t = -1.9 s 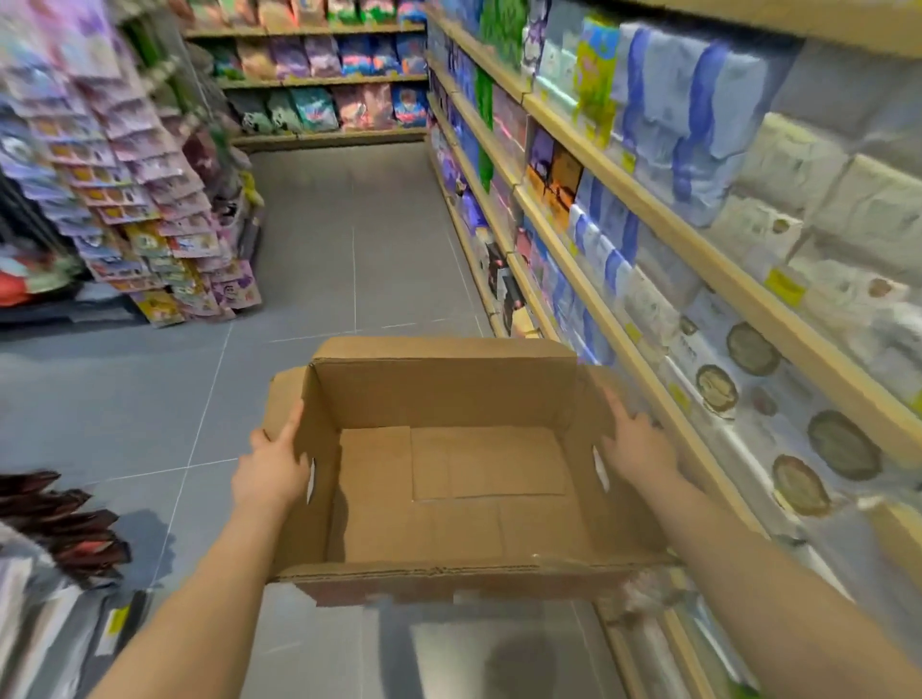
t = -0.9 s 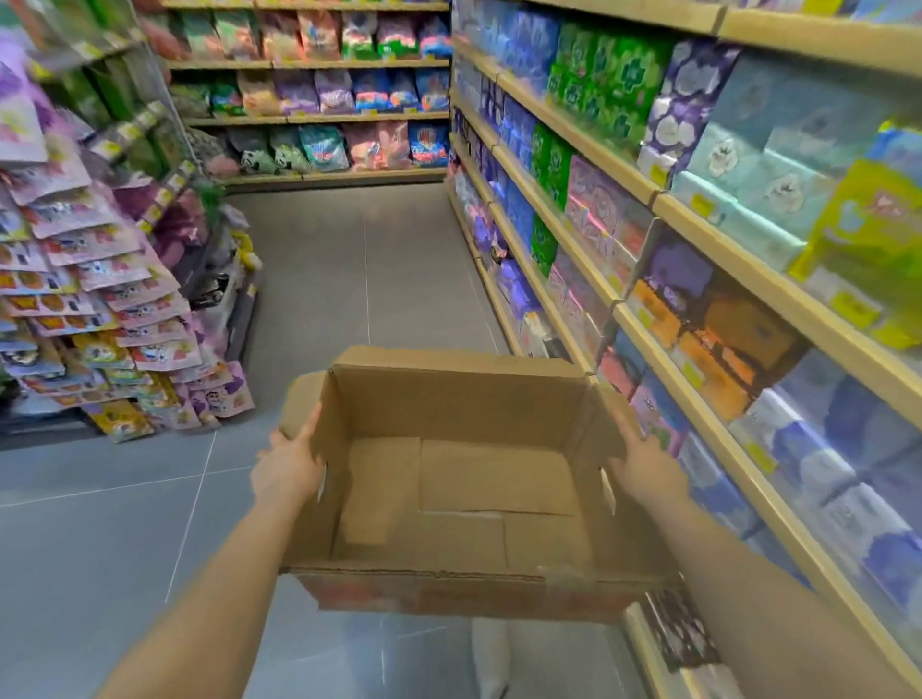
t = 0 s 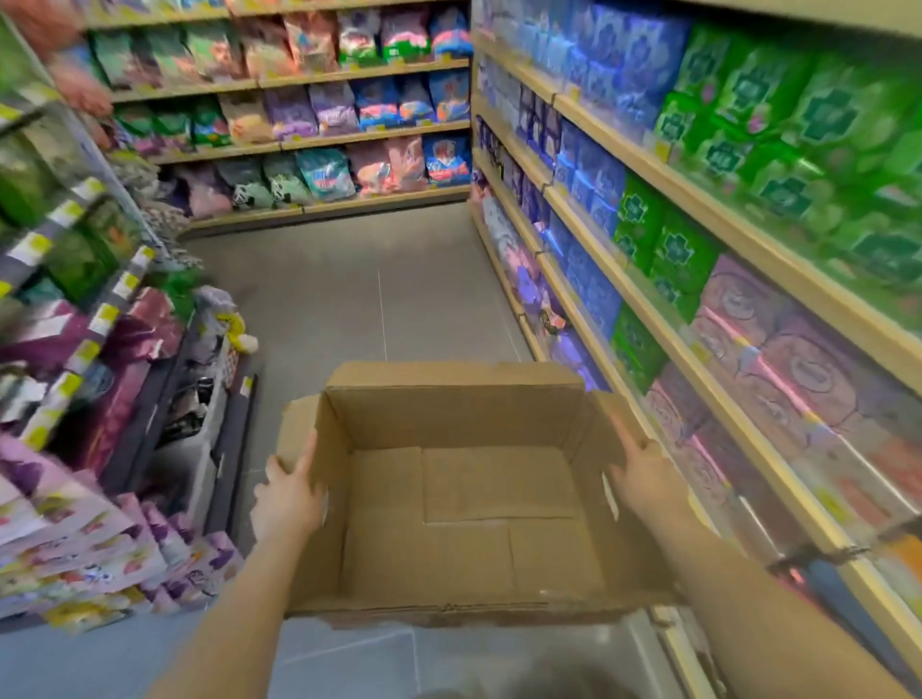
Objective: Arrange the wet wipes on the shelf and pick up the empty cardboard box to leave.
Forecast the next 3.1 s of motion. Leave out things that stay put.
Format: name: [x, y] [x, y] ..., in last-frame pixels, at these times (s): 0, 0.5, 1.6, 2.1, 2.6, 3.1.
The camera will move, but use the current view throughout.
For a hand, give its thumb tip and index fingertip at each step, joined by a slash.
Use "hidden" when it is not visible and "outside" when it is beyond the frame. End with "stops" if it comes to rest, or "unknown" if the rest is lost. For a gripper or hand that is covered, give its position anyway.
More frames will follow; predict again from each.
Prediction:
open brown cardboard box: [467, 499] [474, 309] [438, 164] [426, 137] [414, 145] [423, 212]
left hand: [317, 480]/[310, 428] [377, 301]/[370, 266] [383, 157]/[381, 139] [379, 133]/[375, 118] [377, 142]/[376, 131] [391, 212]/[392, 203]
right hand: [613, 465]/[617, 408] [573, 289]/[576, 254] [498, 156]/[504, 136] [475, 132]/[480, 117] [457, 142]/[462, 134] [459, 212]/[465, 208]

